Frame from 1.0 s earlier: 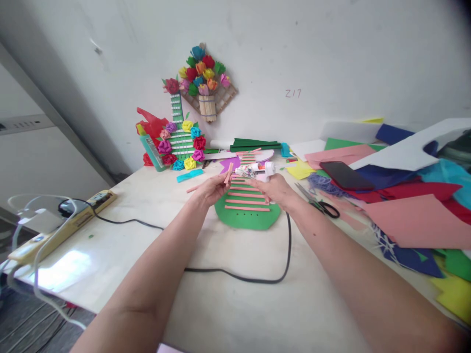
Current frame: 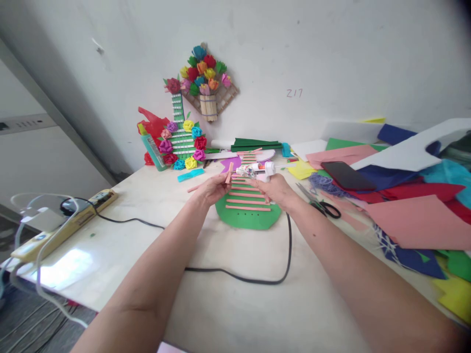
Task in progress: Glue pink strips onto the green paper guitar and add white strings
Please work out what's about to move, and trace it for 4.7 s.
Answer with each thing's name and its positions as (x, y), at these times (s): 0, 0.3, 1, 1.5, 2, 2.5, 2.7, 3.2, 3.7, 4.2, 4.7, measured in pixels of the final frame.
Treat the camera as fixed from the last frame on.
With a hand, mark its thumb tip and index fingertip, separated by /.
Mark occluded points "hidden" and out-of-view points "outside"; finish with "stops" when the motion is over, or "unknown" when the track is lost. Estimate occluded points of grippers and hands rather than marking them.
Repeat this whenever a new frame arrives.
white hot glue gun: (261, 170) (258, 172) (256, 172) (258, 172) (254, 174) (255, 174) (254, 174) (254, 175) (256, 173) (273, 163) (298, 168)
pink paper strip: (230, 173) (228, 172) (228, 171) (228, 171) (226, 170) (226, 171) (226, 171) (225, 171) (226, 171) (220, 167) (239, 158)
left hand: (228, 176)/(230, 172) (227, 175)/(230, 170) (227, 175)/(229, 169) (227, 175)/(230, 171) (225, 173)/(226, 171) (225, 173)/(226, 170) (225, 173)/(226, 171) (225, 173)/(227, 171) (225, 174)/(227, 170) (219, 169)/(221, 166) (239, 163)/(236, 165)
right hand: (248, 181)/(257, 187) (245, 183)/(252, 187) (243, 185)/(250, 188) (244, 185)/(250, 188) (243, 189)/(246, 189) (242, 188)/(246, 188) (243, 189)/(246, 188) (243, 190)/(247, 189) (243, 187)/(247, 187) (259, 170)/(265, 179) (288, 164)/(287, 176)

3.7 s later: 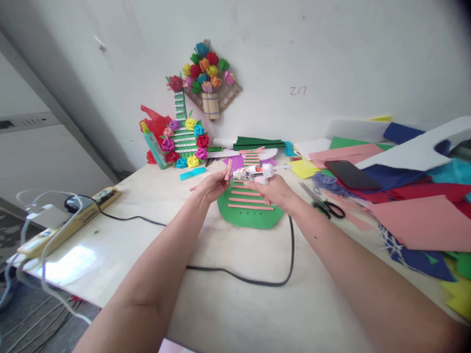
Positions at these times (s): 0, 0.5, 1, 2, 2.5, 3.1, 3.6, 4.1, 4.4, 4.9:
white hot glue gun: (259, 172) (277, 162) (302, 167) (307, 168) (308, 168) (308, 168) (309, 167) (304, 168) stops
pink paper strip: (229, 170) (223, 166) (242, 156) (254, 170) stops
left hand: (228, 172)/(229, 168) (222, 167)/(223, 165) (241, 162)/(239, 163) (249, 169)/(250, 170) (251, 170)/(251, 171) (250, 171)/(251, 173) (244, 157)/(242, 160) (244, 168)/(237, 174) (245, 167)/(242, 165) (250, 170)/(250, 169)
right hand: (246, 185)/(250, 186) (263, 168)/(269, 178) (292, 163)/(290, 175) (298, 165)/(295, 175) (298, 165)/(295, 175) (298, 165)/(295, 175) (297, 165)/(295, 175) (288, 172)/(291, 175) stops

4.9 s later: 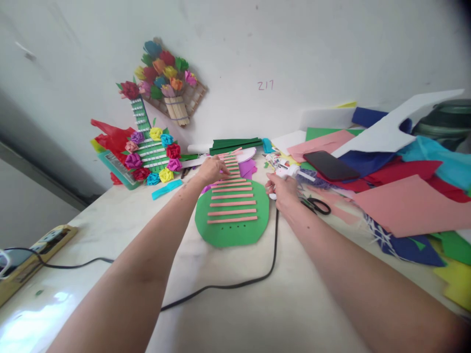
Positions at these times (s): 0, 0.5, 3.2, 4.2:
white hot glue gun: (282, 168) (282, 167) (283, 169) (261, 162)
right hand: (268, 174)/(271, 177) (268, 175)/(271, 177) (268, 172)/(270, 175) (252, 158)/(244, 165)

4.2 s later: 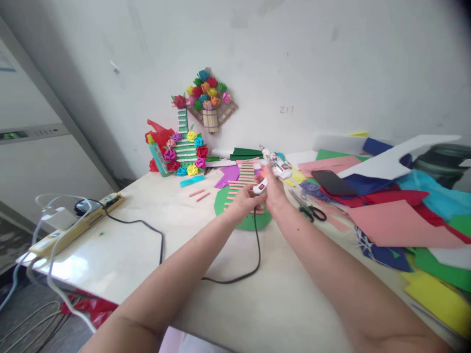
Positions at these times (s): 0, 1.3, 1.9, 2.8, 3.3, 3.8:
white hot glue gun: (274, 169) (165, 199) stops
left hand: (269, 197)/(263, 190) (160, 204)/(155, 206) (204, 194)/(199, 188) (211, 175)/(207, 173) unknown
right hand: (268, 163)/(261, 169) (243, 201)/(242, 212) (235, 212)/(234, 219) (225, 225)/(226, 233) (223, 224)/(225, 232) (232, 207)/(232, 217)

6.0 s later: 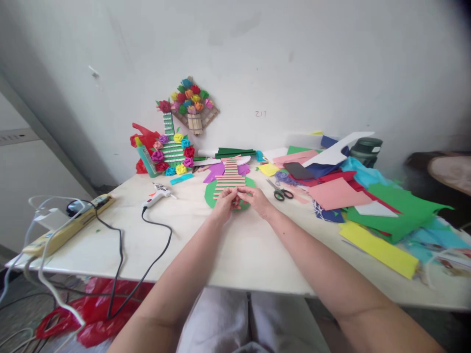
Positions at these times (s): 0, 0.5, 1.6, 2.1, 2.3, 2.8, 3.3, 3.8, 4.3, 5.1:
green paper guitar: (230, 185) (230, 185) (230, 185) (231, 186) (230, 187) (233, 176) (236, 172) (237, 175) (238, 181) (232, 173)
left hand: (238, 188)/(236, 196) (238, 187)/(242, 196) (215, 178)/(217, 190) (208, 188)/(199, 185) unknown
right hand: (238, 194)/(232, 190) (239, 188)/(237, 192) (273, 178)/(272, 186) (256, 186)/(256, 185) (254, 186)/(256, 185) (261, 179)/(257, 181) (248, 191)/(250, 184) (263, 182)/(262, 178) (266, 182)/(266, 178) (254, 184)/(253, 179)

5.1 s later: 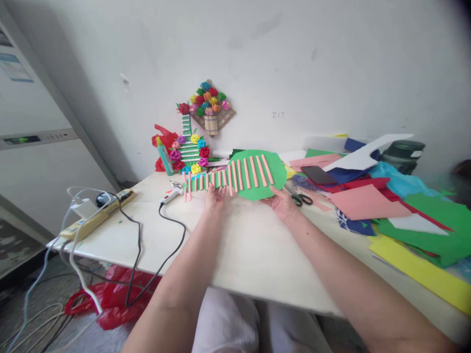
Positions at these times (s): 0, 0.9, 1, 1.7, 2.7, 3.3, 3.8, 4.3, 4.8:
green paper guitar: (247, 174) (286, 163) (285, 164) (284, 170) (282, 169) (280, 161) (286, 157) (293, 161) (296, 163)
left hand: (212, 184)/(212, 182) (225, 184)/(219, 181) (225, 183)/(217, 175) (225, 188)/(226, 183) (224, 191)/(225, 190) (229, 191)/(230, 188) (235, 191)/(236, 188) (242, 194)/(243, 191) (247, 195)/(249, 193)
right hand: (270, 187)/(269, 181) (305, 180)/(307, 175) (305, 180)/(307, 176) (305, 183)/(307, 180) (305, 181)/(306, 176) (319, 174)/(299, 172) (274, 189)/(270, 182) (268, 188)/(266, 181) (264, 189)/(270, 183)

